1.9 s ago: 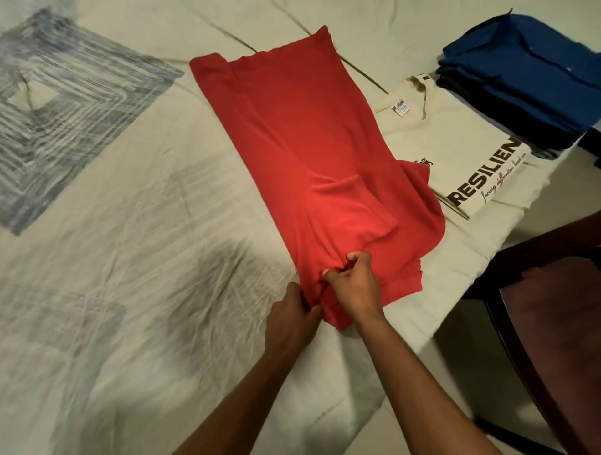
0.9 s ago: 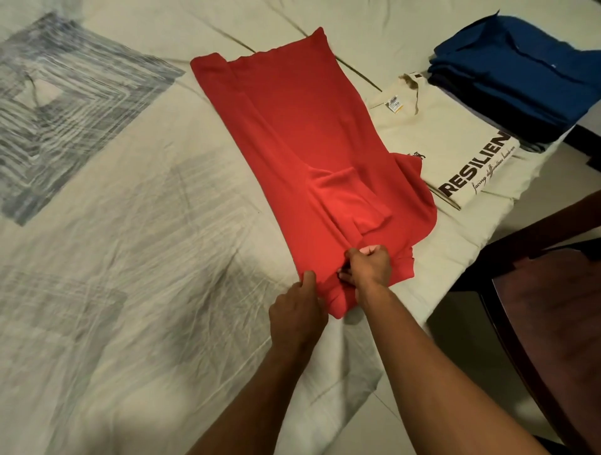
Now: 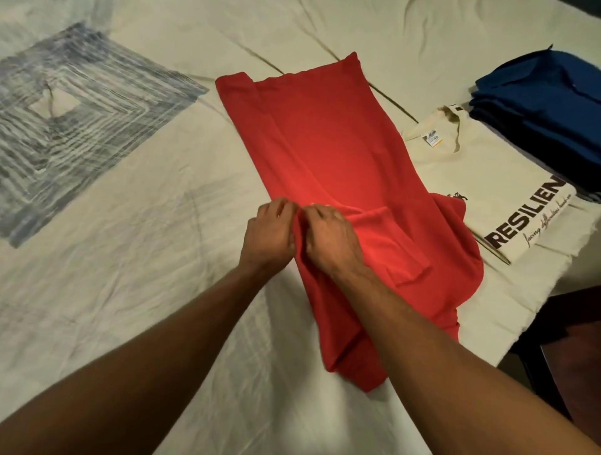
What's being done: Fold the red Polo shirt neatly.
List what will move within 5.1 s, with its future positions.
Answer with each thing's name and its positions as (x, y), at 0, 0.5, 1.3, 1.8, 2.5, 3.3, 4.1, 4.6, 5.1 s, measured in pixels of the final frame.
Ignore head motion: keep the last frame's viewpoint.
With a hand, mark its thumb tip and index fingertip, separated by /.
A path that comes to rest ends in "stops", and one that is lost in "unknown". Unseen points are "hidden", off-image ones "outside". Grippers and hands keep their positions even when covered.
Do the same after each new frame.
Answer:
red polo shirt: (349, 202) (354, 201) (354, 184) (357, 182) (349, 186) (353, 203) (355, 207) (354, 209) (366, 198)
left hand: (288, 233)/(294, 212) (267, 169)/(275, 154) (253, 88)/(255, 85) (276, 107)/(263, 88) (331, 219)/(314, 189) (379, 322)/(375, 305) (380, 321)/(384, 290) (377, 324)/(377, 308) (440, 197)/(441, 193)
right hand: (313, 234)/(305, 216) (293, 190)/(292, 183) (293, 145)/(300, 145) (301, 151)/(315, 153) (339, 194)/(351, 204) (408, 253)/(418, 254) (423, 266)/(427, 262) (448, 258)/(465, 257) (484, 236)/(487, 240)

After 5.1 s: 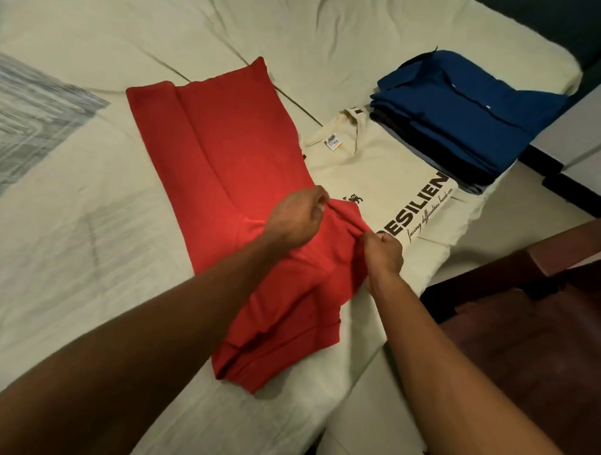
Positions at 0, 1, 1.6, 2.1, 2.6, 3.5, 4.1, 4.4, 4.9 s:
red polo shirt: (254, 211) (246, 216) (233, 216) (228, 225) (240, 215) (218, 190) (227, 207) (225, 194) (226, 195)
left hand: (319, 205)/(325, 200) (250, 289)/(256, 287) (245, 249)/(233, 259) (216, 288)/(210, 299) (223, 175)/(222, 176) (202, 45)/(209, 59) (182, 82)/(180, 85) (164, 76)/(168, 75) (166, 78)/(160, 76)
right hand: (364, 237)/(365, 241) (322, 301)/(305, 289) (328, 293)/(326, 281) (302, 293)/(310, 290) (253, 171)/(258, 171) (218, 119)/(220, 113) (225, 82)/(235, 94) (214, 76)/(216, 76) (216, 78)/(211, 72)

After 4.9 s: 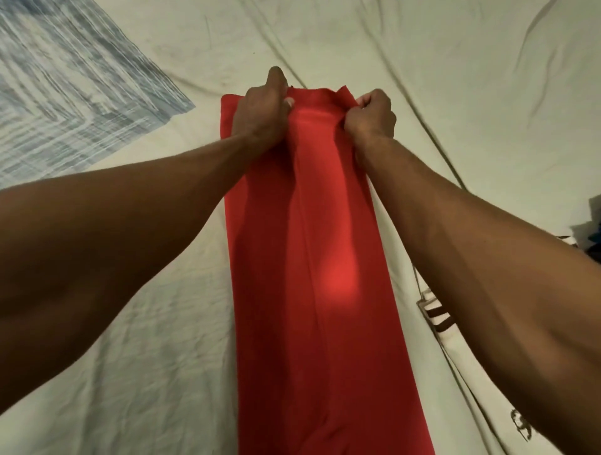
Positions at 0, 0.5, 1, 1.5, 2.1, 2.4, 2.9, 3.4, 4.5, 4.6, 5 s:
red polo shirt: (310, 291) (316, 291) (320, 308) (318, 300) (317, 317) (320, 324) (319, 323) (321, 321) (306, 209) (307, 217) (306, 218)
left hand: (286, 96)/(278, 88) (311, 127)/(304, 93) (321, 200)/(317, 155) outside/(361, 440) outside outside outside outside (240, 101)/(243, 104) (244, 102)/(243, 111) (228, 103)/(217, 112)
right hand: (359, 115)/(355, 104) (350, 132)/(351, 92) (330, 205)/(335, 170) outside/(354, 396) outside outside outside outside (335, 94)/(333, 88) (324, 104)/(328, 91) (337, 93)/(355, 63)

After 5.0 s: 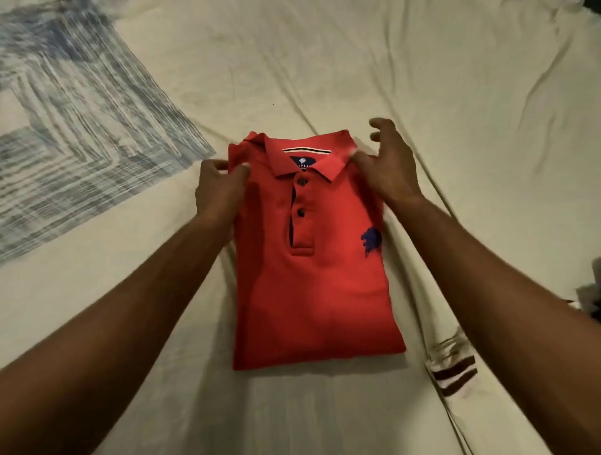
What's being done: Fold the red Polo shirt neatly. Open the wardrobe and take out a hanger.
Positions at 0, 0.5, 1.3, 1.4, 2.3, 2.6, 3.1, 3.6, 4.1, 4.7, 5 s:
red polo shirt: (312, 255) (306, 237) (311, 248) (311, 248) (311, 248) (311, 248) (311, 248) (311, 248) hidden hidden hidden
left hand: (249, 160)/(237, 163) (267, 311)/(253, 305) (331, 402)/(315, 336) (323, 401)/(300, 332) unknown
right hand: (351, 152)/(369, 125) (371, 317)/(381, 312) (342, 377)/(350, 323) (337, 380)/(353, 321) unknown

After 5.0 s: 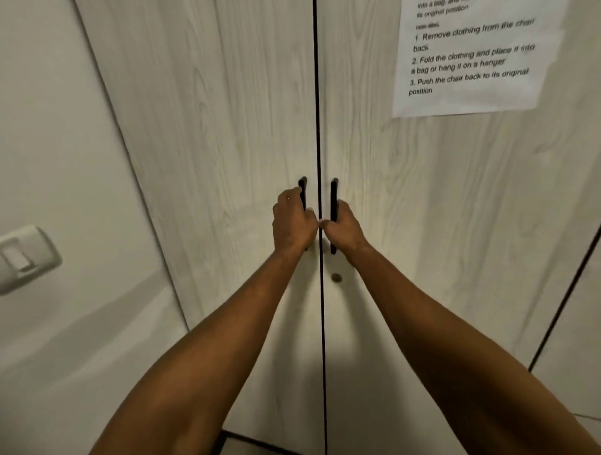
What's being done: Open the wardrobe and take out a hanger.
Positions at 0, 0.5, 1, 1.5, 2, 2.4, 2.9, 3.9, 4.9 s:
wardrobe door with paper notice: (451, 216) (451, 218) (464, 241) (523, 268) outside outside outside outside hidden
plain wood-grain wardrobe door: (221, 188) (214, 187) (224, 195) (224, 195) (224, 195) (224, 195) (224, 195) (226, 189) (166, 229)
left hand: (305, 210)/(297, 189) (303, 213)/(307, 207) (327, 286)/(339, 263) (412, 389)/(454, 373) outside outside outside (309, 220)/(308, 214) (175, 295)/(159, 290)
right hand: (323, 221)/(327, 206) (327, 229)/(327, 229) (361, 298)/(361, 279) outside/(503, 431) outside outside outside (339, 246)/(337, 227) (175, 309)/(165, 262)

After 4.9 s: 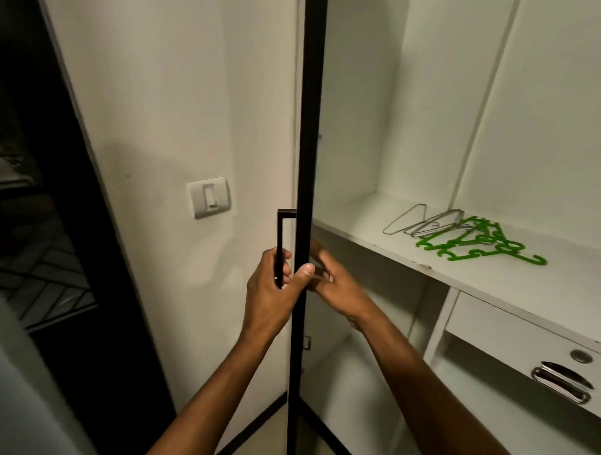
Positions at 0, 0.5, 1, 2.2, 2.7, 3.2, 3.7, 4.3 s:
plain wood-grain wardrobe door: (305, 206) (238, 202) (297, 247) stops
bunch of green and wire hangers: (462, 236) (462, 236) (462, 236) (447, 240) (449, 242) (443, 240) (447, 240) (452, 235)
left hand: (307, 265)/(293, 256) (169, 243)/(165, 228) (264, 248)/(254, 229) (431, 228)/(429, 228) (443, 232)/(448, 232) (430, 231)/(427, 227) (446, 214)/(444, 217) (473, 231)/(475, 227)
right hand: (298, 277)/(302, 234) (207, 272)/(207, 230) (289, 261)/(291, 230) (527, 258)/(526, 253) (517, 256)/(525, 248) (508, 241)/(518, 249) (513, 250)/(517, 247) (509, 249)/(510, 246)

